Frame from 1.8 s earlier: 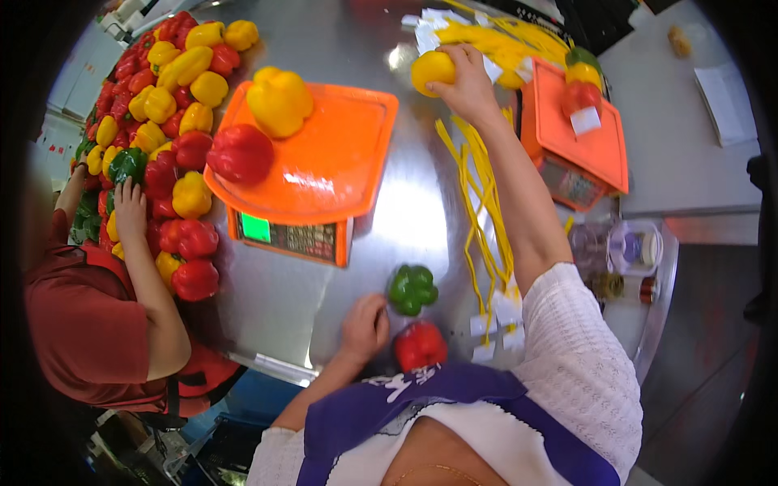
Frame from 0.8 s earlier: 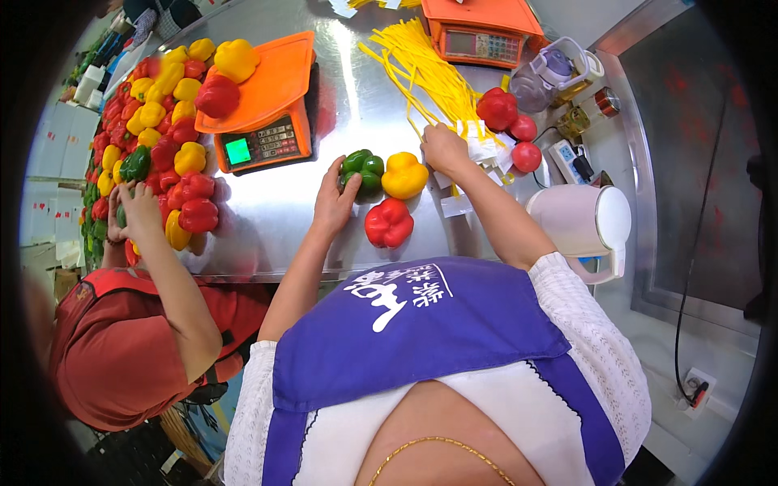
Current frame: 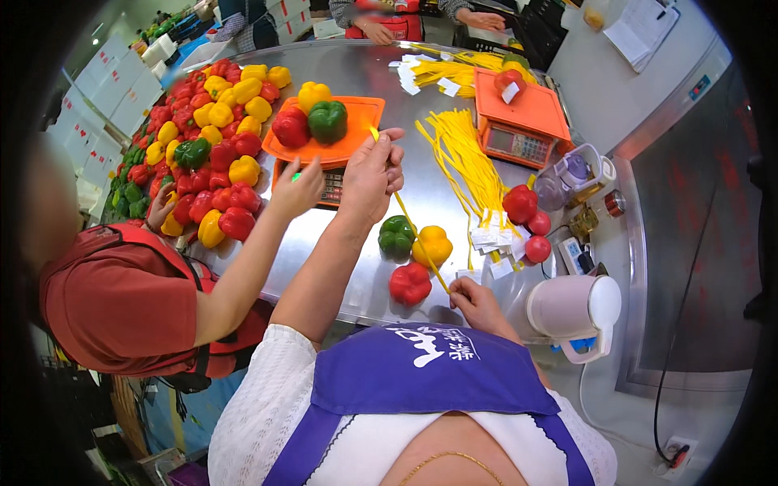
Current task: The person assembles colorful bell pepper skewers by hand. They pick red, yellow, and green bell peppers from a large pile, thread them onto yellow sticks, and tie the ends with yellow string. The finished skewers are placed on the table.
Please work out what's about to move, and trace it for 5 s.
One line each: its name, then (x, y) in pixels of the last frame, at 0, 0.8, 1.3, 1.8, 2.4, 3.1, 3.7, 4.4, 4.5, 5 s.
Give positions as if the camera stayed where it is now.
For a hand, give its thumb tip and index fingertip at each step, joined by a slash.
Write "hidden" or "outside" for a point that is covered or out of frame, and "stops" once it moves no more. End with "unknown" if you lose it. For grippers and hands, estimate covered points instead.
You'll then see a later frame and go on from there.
yellow mesh sleeve with white label: (412, 225) (459, 260) (449, 259) (450, 254) (451, 250) (465, 246) (467, 248) (459, 240) (450, 220) (443, 231)
left hand: (385, 137)/(402, 136) (446, 250)/(450, 247) (444, 248)/(447, 241) (428, 215)/(435, 218) (432, 227)/(440, 226) (449, 257)/(453, 255) (455, 264)/(455, 259) (432, 232)/(435, 231) (422, 207)/(428, 205) (428, 236)/(430, 233)
right hand: (452, 295)/(452, 293) (453, 243)/(460, 232) (469, 238)/(469, 235) (468, 249)/(461, 243) (462, 254)/(458, 252) (485, 224)/(477, 225) (487, 221)/(483, 214) (489, 223)/(488, 227) (463, 230)/(456, 220) (476, 218)/(462, 204)

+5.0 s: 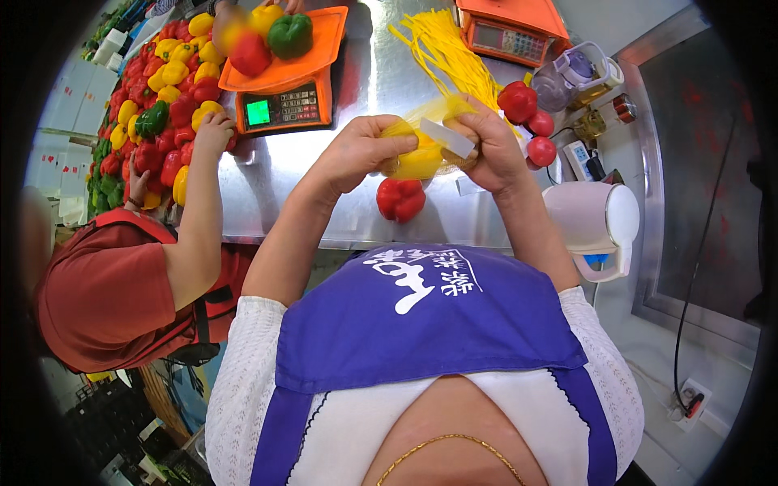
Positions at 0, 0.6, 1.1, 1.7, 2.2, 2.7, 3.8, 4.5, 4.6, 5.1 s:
yellow bell pepper: (418, 158) (418, 158) (418, 158) (418, 158) (435, 174) hidden (427, 198) (365, 146) stops
red bell pepper: (400, 198) (400, 198) (403, 197) (431, 134) (438, 151) (440, 168) (438, 168) (377, 113) (374, 110) (389, 122)
green bell pepper: (360, 146) (360, 146) (360, 146) (360, 146) (360, 146) (360, 146) (360, 146) (361, 157) stops
yellow mesh sleeve with white label: (432, 131) (398, 201) (404, 197) (431, 142) (438, 160) (439, 170) (440, 173) (384, 125) (381, 123) (388, 136)
left hand: (414, 139)/(417, 137) (375, 183)/(379, 189) (379, 180)/(386, 184) (405, 109)/(412, 118) (410, 138)/(417, 148) (411, 147)/(416, 157) (411, 157)/(417, 173) (357, 114)/(362, 127) (358, 116)/(362, 127) (357, 133)/(358, 143)
right hand: (471, 112)/(451, 97) (421, 183)/(418, 190) (424, 180)/(416, 179) (457, 119)/(463, 134) (463, 128)/(457, 136) (468, 145)/(461, 153) (446, 147)/(439, 146) (388, 103)/(389, 111) (387, 101)/(387, 108) (387, 117)/(384, 114)

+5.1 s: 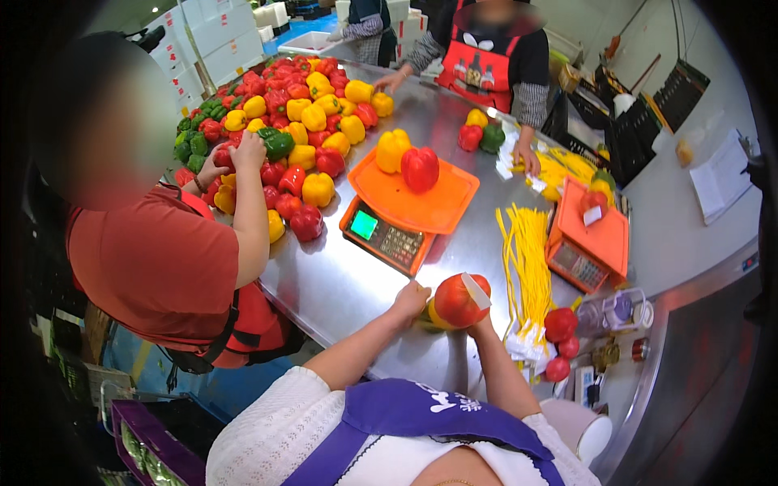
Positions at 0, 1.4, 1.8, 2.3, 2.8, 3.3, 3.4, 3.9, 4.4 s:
yellow bell pepper: (436, 316) (488, 273) (543, 350) (510, 399) (488, 397) (437, 425) (439, 426) (448, 411) (446, 378)
red bell pepper: (461, 300) (430, 239) (500, 381) (464, 368) (461, 357) (435, 378) (434, 377) (427, 374) (395, 373)
green bell pepper: (425, 323) (505, 276) (552, 256) (520, 337) (501, 343) (467, 367) (467, 375) (463, 373) (476, 351)
yellow mesh sleeve with white label: (451, 305) (465, 250) (527, 309) (490, 345) (487, 344) (458, 368) (458, 372) (449, 372) (436, 364)
left hand: (430, 290)/(425, 297) (475, 263)/(478, 260) (531, 197)/(534, 203) (490, 317)/(503, 315) (505, 326)/(528, 303) (507, 345)/(500, 327) (505, 358)/(502, 341) (519, 353)/(528, 348) (477, 363)/(493, 323)
right hand: (459, 289)/(457, 283) (533, 230)/(529, 244) (606, 192)/(595, 199) (546, 307)/(557, 307) (535, 321)/(550, 324) (530, 347)/(549, 318) (509, 358)/(519, 304) (487, 340)/(500, 311) (515, 321)/(503, 321)

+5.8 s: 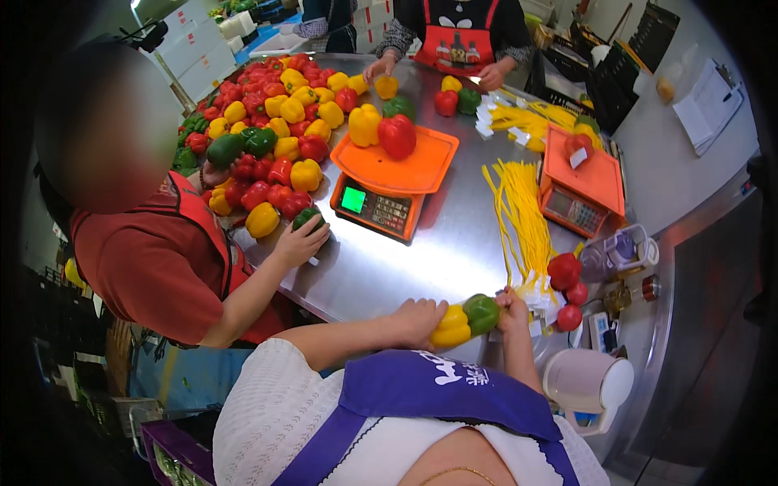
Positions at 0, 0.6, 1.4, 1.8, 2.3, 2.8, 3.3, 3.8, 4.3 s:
yellow bell pepper: (451, 327) (463, 320) (478, 310) (478, 306) (440, 334) (436, 346) hidden hidden hidden
red bell pepper: hidden (408, 309) (428, 322) (456, 318) (422, 340) (416, 347) hidden hidden hidden
green bell pepper: (480, 313) (487, 304) (512, 297) (501, 289) (469, 335) (462, 346) (460, 332) (469, 324) (475, 323)
yellow mesh sleeve with white label: (461, 322) (483, 305) (486, 306) (487, 300) (453, 333) (450, 345) (471, 325) (476, 318) (480, 318)
left hand: (433, 349)/(441, 310) (480, 330)/(475, 294) (449, 344)/(460, 291) (457, 337)/(467, 289) (497, 335)/(519, 287) (495, 341)/(520, 316) (482, 332)/(491, 316) (481, 307)/(486, 302) (485, 305)/(489, 302)
right hand: (509, 286)/(508, 290) (510, 274)/(512, 284) (549, 262)/(549, 270) (549, 246)/(539, 248) (509, 283)/(498, 294) (470, 324)/(476, 321) (516, 302)/(510, 314) (505, 308)/(509, 285) (525, 300)/(513, 285)

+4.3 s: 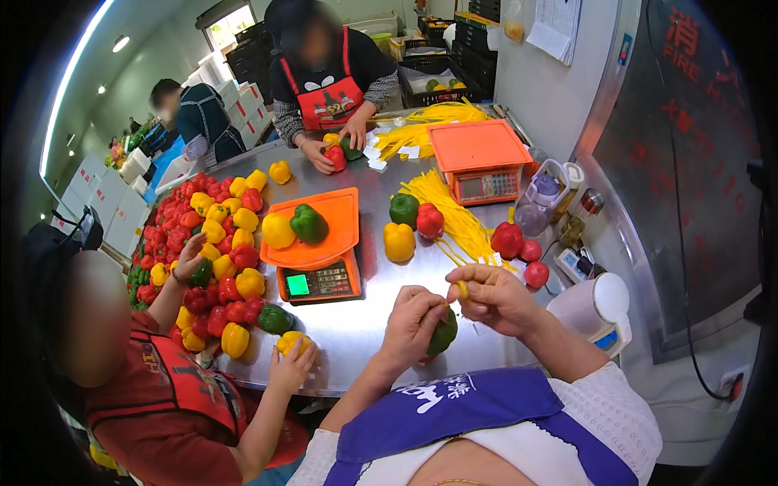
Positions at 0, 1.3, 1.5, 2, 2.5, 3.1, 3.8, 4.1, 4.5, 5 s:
yellow bell pepper: hidden (430, 350) (431, 347) (430, 353) (429, 346) (427, 339) (419, 332) (413, 332) (418, 335) (422, 345)
red bell pepper: hidden (426, 359) (427, 356) hidden hidden (424, 351) (416, 347) (413, 349) (415, 351) (415, 356)
green bell pepper: (440, 330) (439, 326) (440, 325) (448, 332) (450, 336) (430, 315) (422, 302) (416, 304) (420, 307) (429, 324)
yellow mesh sleeve with white label: (442, 324) (438, 329) (439, 327) (444, 336) (447, 340) (429, 329) (420, 324) (415, 325) (419, 327) (425, 335)
left hand: (443, 311)/(444, 308) (440, 313)/(440, 305) (438, 309)/(436, 302) (443, 323)/(449, 312) (438, 324)/(437, 320) (431, 299)/(428, 306) (425, 285)/(423, 290) (417, 289)/(414, 292) (417, 297)/(414, 296) (428, 313)/(425, 304)
right hand: (468, 288)/(451, 282) (461, 285)/(453, 288) (449, 299)/(440, 280) (446, 297)/(447, 283) (447, 301)/(446, 292) (441, 298)/(447, 292) (445, 321)/(439, 282) (438, 336)/(427, 291) (441, 323)/(429, 293) (435, 307)/(432, 296)

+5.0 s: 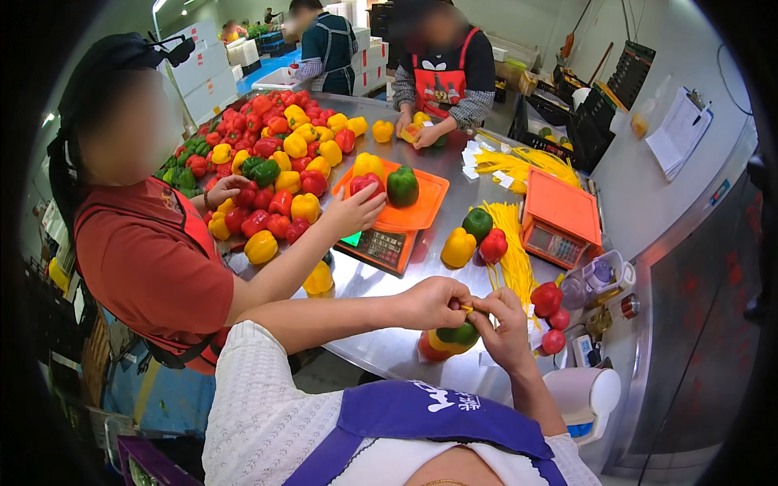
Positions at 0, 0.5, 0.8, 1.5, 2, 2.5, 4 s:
left hand: (463, 318)/(464, 310) (465, 316)/(469, 307) (469, 314)/(472, 308) (469, 315)/(480, 307) (470, 310)/(481, 304) (470, 310)/(477, 304) (479, 312)/(475, 309)
right hand: (472, 316)/(476, 306) (475, 317)/(480, 315) (475, 316)/(479, 317) (479, 315)/(479, 310) (481, 311)/(481, 306) (481, 308)/(484, 299) (487, 299)/(489, 299)

